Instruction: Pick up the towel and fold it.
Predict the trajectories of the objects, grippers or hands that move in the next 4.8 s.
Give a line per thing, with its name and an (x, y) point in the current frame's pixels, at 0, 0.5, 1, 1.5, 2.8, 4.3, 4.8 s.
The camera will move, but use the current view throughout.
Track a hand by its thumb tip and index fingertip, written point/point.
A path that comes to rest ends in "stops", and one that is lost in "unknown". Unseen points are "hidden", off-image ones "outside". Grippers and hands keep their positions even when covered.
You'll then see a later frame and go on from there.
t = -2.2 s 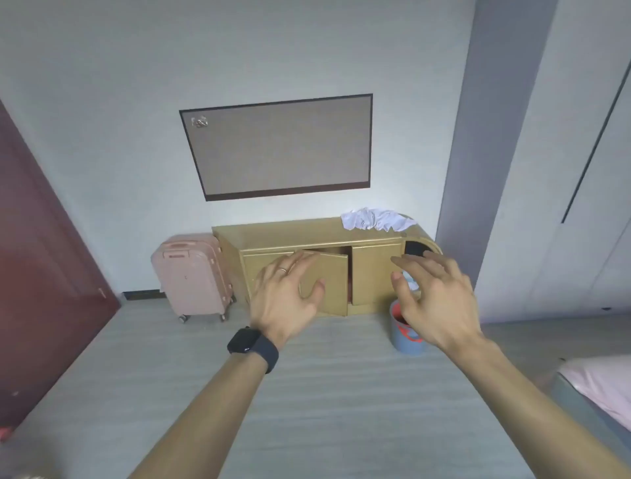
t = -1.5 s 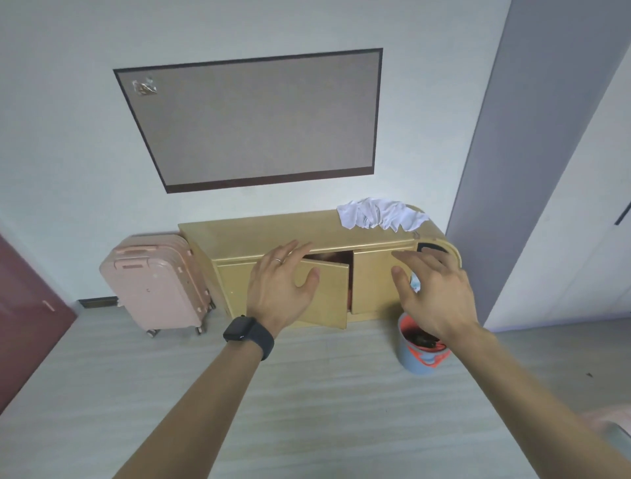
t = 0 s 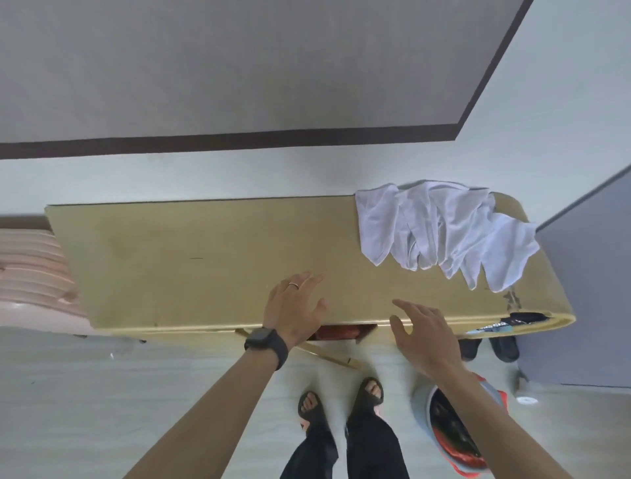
small white towel: (376, 223) (376, 223) (367, 217) (308, 259) (311, 259) (298, 280) (302, 278)
left hand: (324, 297)/(322, 271) (331, 290)/(327, 267) (341, 272)/(337, 244) (323, 196)/(320, 198) (255, 234)/(262, 237) (253, 287)/(259, 285) (252, 262)/(256, 260)
right hand: (395, 316)/(393, 297) (381, 265)/(381, 254) (357, 253)/(357, 256) (321, 215)/(318, 212) (370, 229)/(369, 234) (343, 282)/(342, 282) (338, 251)/(335, 248)

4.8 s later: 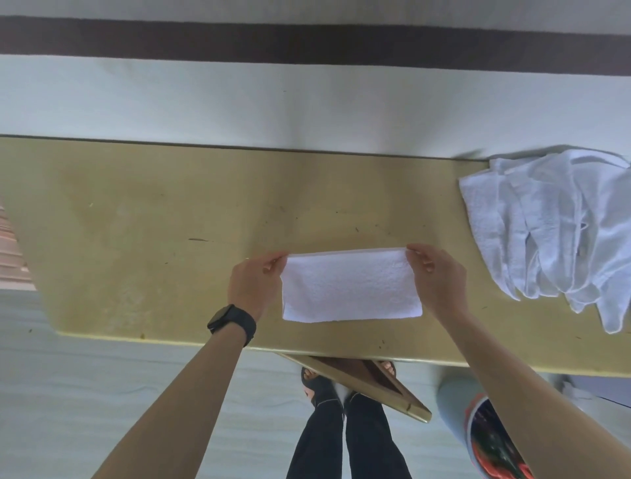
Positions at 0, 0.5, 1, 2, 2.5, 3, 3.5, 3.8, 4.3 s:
left hand: (280, 256)/(286, 252) (287, 255)/(291, 255) (292, 253)/(292, 250) (326, 251)/(327, 252) (327, 279)/(330, 254) (320, 290)/(319, 266) (317, 337)/(321, 313) (308, 361)/(324, 336) (285, 378)/(320, 351)
right hand: (413, 254)/(408, 247) (418, 249)/(410, 246) (414, 250)/(413, 245) (385, 247)/(381, 249) (389, 284)/(397, 266) (380, 285)/(395, 255) (359, 303)/(362, 271) (370, 359)/(373, 324) (376, 360)/(368, 337)

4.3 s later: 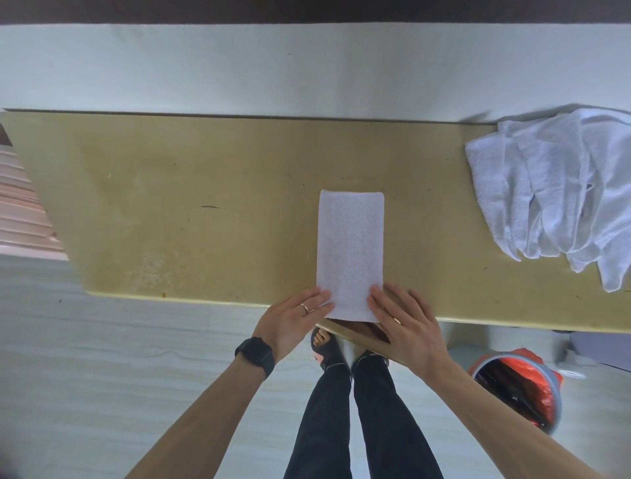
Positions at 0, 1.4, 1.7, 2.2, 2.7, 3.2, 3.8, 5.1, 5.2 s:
small white towel: (350, 255) (350, 226) (351, 225) (351, 218) (352, 222) (352, 226) (347, 248) (303, 84) outside
left hand: (294, 333)/(327, 308) (324, 192)/(329, 193) (326, 191)/(330, 194) (374, 229)/(374, 207) (367, 227)/(370, 200) (342, 227)/(334, 194) (323, 241)/(301, 232) (227, 48)/(225, 60) outside
right hand: (379, 318)/(372, 296) (384, 199)/(381, 204) (382, 196)/(382, 203) (378, 243)/(376, 245) (392, 243)/(393, 238) (367, 227)/(381, 200) (372, 242)/(395, 231) (374, 38)/(377, 41) outside

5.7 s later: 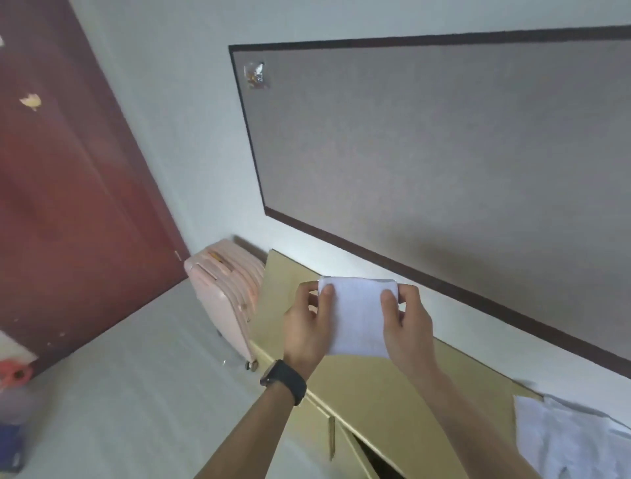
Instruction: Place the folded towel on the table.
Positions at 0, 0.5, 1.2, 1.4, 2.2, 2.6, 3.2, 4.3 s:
small white towel: (357, 316) outside outside hidden hidden hidden hidden outside
left hand: (325, 285)/(326, 289) outside unknown
right hand: (386, 292)/(387, 304) (9, 430)/(20, 437) outside outside unknown

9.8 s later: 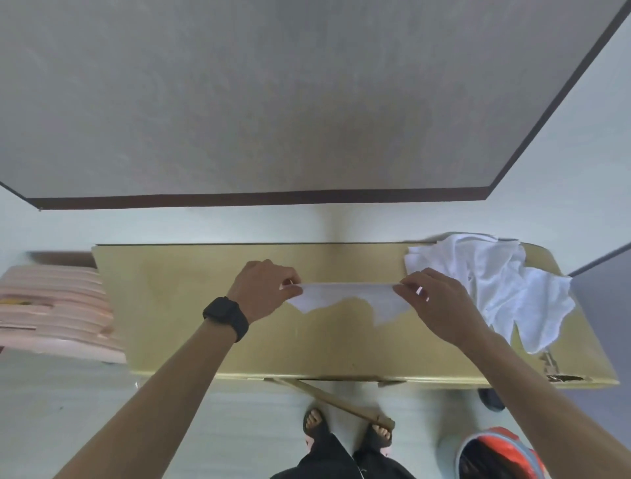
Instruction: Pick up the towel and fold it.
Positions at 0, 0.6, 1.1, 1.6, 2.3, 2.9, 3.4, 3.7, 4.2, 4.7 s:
small white towel: (350, 297) (329, 282) (328, 287) (327, 338) (327, 326) (327, 326) (329, 325) (328, 316) (331, 308) (336, 332)
left hand: (300, 282)/(298, 285) (284, 250)/(286, 251) (277, 306)/(281, 300) (280, 372)/(283, 369) (285, 303)/(289, 301) (286, 303)/(289, 301) (298, 318)/(301, 312) (301, 324)/(303, 319) (314, 362)/(318, 333) (306, 377)/(316, 365)
right hand: (400, 286)/(400, 290) (396, 259)/(395, 261) (382, 305)/(381, 306) (377, 376)/(376, 378) (367, 303)/(363, 301) (365, 304)/(363, 302) (347, 332)/(351, 322) (347, 307)/(351, 301) (343, 343)/(349, 319) (359, 378)/(350, 363)

